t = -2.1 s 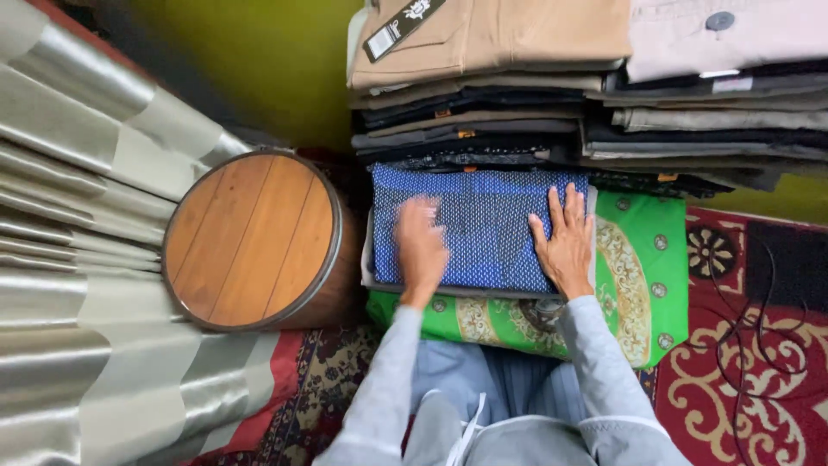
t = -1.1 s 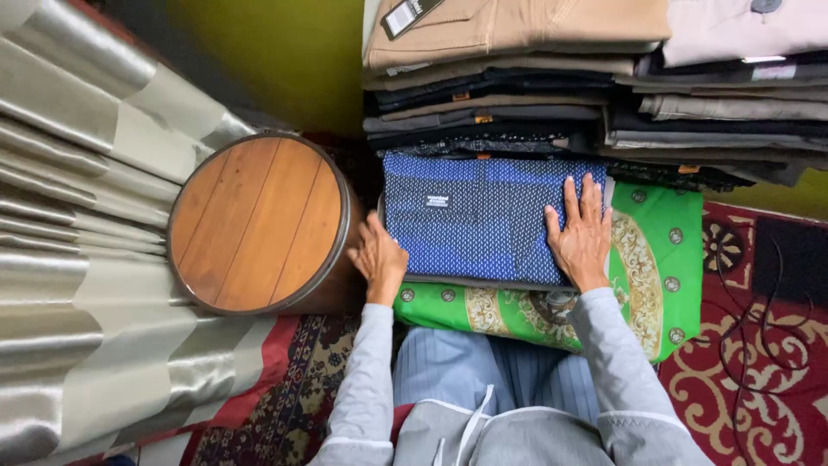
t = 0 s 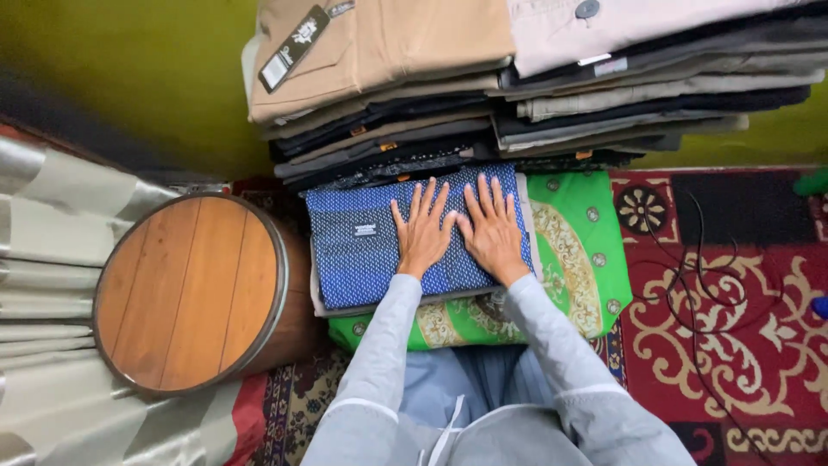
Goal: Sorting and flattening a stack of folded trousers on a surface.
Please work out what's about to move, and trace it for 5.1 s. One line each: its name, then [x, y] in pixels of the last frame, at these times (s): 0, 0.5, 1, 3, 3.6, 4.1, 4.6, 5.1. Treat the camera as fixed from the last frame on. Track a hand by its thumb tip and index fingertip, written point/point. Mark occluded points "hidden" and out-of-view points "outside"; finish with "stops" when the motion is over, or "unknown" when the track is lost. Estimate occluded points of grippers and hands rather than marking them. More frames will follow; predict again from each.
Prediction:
pale pinkish-grey folded trousers with yellow tag: [647, 23] [647, 23] [647, 23] [685, 233] [422, 249] [420, 256] stops
left hand: [455, 217]/[447, 187] [454, 216]/[448, 187] [453, 212]/[443, 181] [458, 239]/[472, 183] [327, 288]/[310, 262] [356, 275]/[341, 241] [446, 240]/[428, 206] [369, 243]/[342, 224]
right hand: [457, 219]/[466, 189] [456, 239]/[462, 209] [468, 236]/[474, 201] [820, 340]/outside [533, 260]/[521, 210] [506, 237]/[496, 217] [446, 230]/[449, 203] [443, 233]/[446, 202]

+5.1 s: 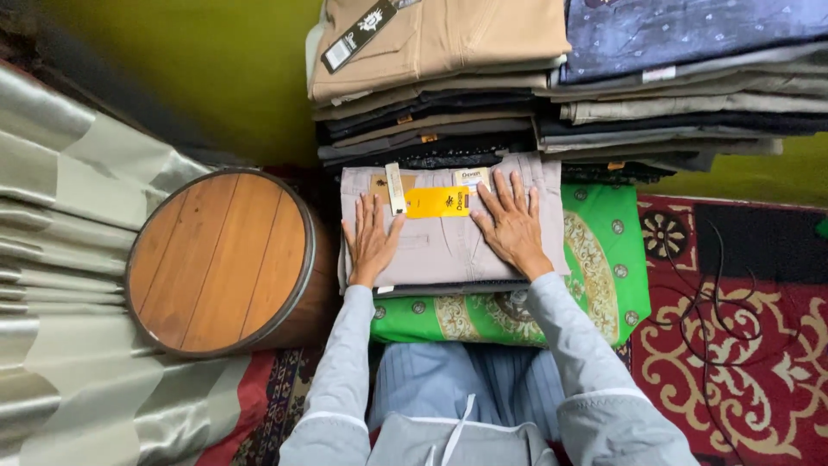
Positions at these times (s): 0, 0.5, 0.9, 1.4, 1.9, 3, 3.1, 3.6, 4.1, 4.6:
left hand: [403, 214]/[378, 195] [508, 222]/[497, 196] [513, 231]/[495, 196] [511, 230]/[507, 195] [530, 238]/[532, 191] [347, 251]/[346, 248] [346, 252]/[347, 250] [402, 222]/[381, 194] [423, 208]/[436, 192] [485, 216]/[471, 183]
right hand: [474, 213]/[479, 185] [501, 248]/[500, 214] [533, 272]/[516, 250] [564, 274]/[535, 247] [536, 181]/[551, 173] [507, 180]/[519, 159] stops

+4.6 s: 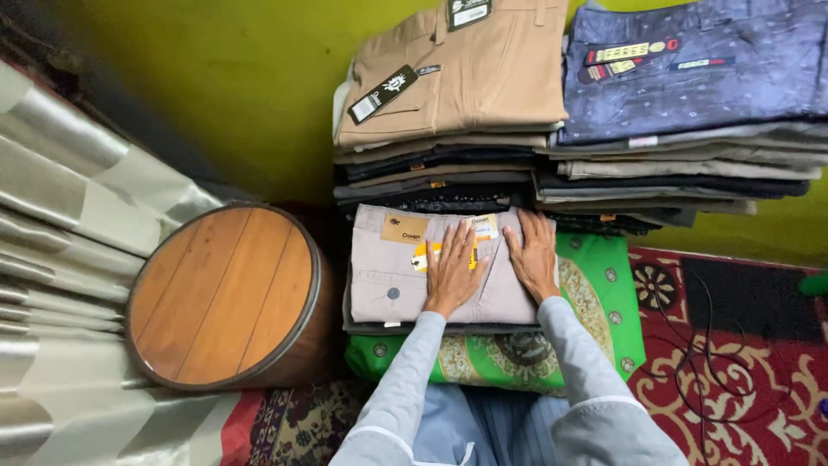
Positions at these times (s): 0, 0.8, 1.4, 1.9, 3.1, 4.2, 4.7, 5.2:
tan folded trousers with black tags: [455, 75] [468, 62] [498, 112] [461, 267] stops
left hand: [487, 259]/[473, 228] [440, 127]/[449, 122] [309, 148]/[353, 120] [378, 272]/[372, 258] [396, 278]/[372, 253] [454, 239]/[439, 217] [431, 251]/[412, 230] [375, 268]/[364, 270]
right hand: [505, 228]/[516, 208] [555, 73]/[575, 75] [611, 145]/[586, 81] [550, 300]/[540, 260] [489, 238]/[499, 209] [488, 237]/[498, 208] [488, 235]/[499, 207] [466, 241]/[479, 211]

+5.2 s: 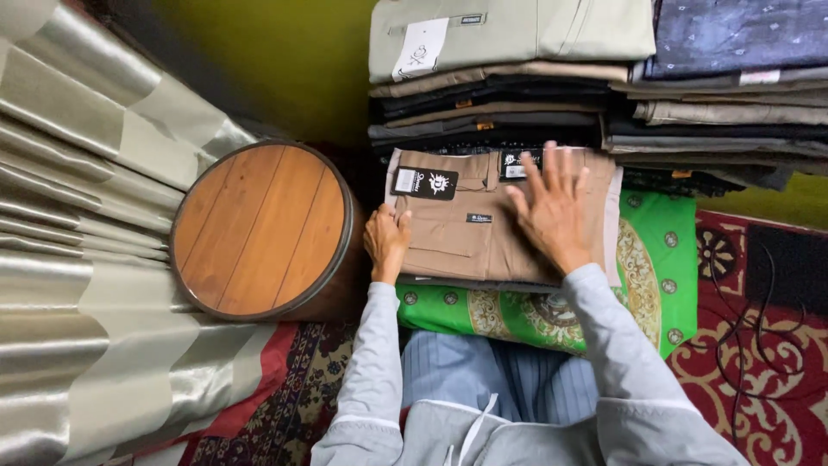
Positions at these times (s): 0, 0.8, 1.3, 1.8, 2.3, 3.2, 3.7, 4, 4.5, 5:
left hand: [406, 212]/[395, 213] [406, 201]/[407, 166] [397, 237]/[391, 210] [417, 238]/[408, 208] [449, 216]/[437, 184] [486, 215]/[478, 187] [552, 206]/[537, 170] [542, 198]/[529, 175] [522, 213]/[509, 198] [588, 153]/[593, 129]
right hand: [506, 187]/[522, 156] [488, 195]/[502, 167] [487, 197]/[501, 169] [486, 196]/[499, 170] [485, 198]/[497, 169] [515, 256]/[529, 211] [550, 291]/[544, 243] [547, 213]/[543, 184] [522, 192]/[536, 163] [630, 130]/[645, 105]

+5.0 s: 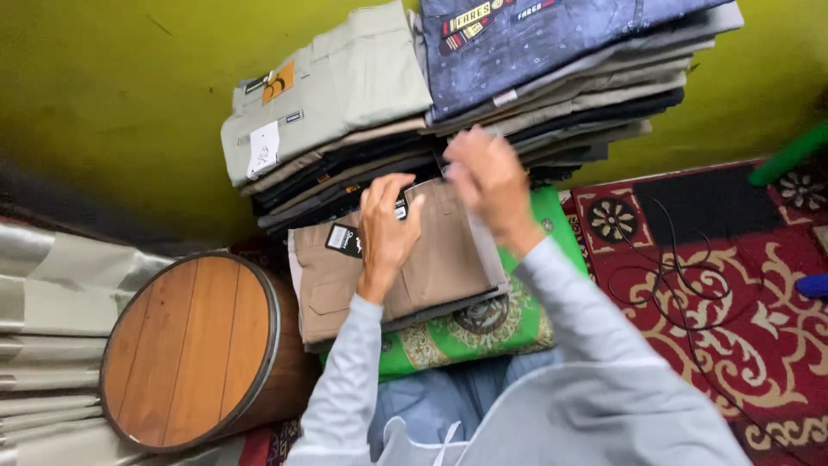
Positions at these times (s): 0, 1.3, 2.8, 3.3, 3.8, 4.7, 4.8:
navy patterned folded trousers with FARES tag: [569, 39] [525, 65] [381, 270] stops
left hand: [420, 199]/[416, 180] [445, 103]/[424, 86] [341, 289]/[325, 251] [415, 248]/[408, 221] [377, 240]/[363, 219] [394, 244]/[395, 226] [391, 244]/[394, 226]
right hand: [448, 169]/[447, 149] [690, 89]/[603, 90] [448, 235]/[444, 207] [419, 236]/[426, 199] [417, 235]/[426, 198] [402, 243]/[403, 218] [400, 246]/[396, 226]

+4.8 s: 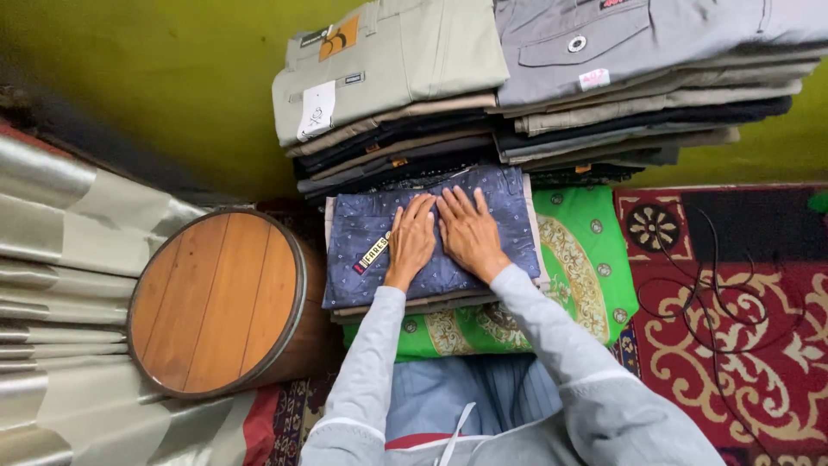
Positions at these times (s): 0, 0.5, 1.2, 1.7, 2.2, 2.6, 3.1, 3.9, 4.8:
pale green folded trousers with white and orange tags: [392, 65] [392, 65] [392, 65] [392, 65] [392, 65] [392, 65] [392, 65] [371, 54] [428, 241]
left hand: [431, 217]/[436, 199] [430, 216]/[436, 195] [433, 215]/[435, 197] [466, 221]/[455, 197] [463, 228]/[454, 198] [466, 236]/[467, 201] [456, 205]/[459, 176] [432, 137]/[419, 102] [305, 251]/[338, 240]
right hand: [441, 220]/[438, 200] [441, 240]/[442, 211] [452, 209]/[452, 185] [464, 209]/[454, 186] [468, 247]/[466, 216] [473, 249]/[467, 218] [480, 201]/[481, 175] [451, 20]/[465, 27] [526, 252]/[513, 209]

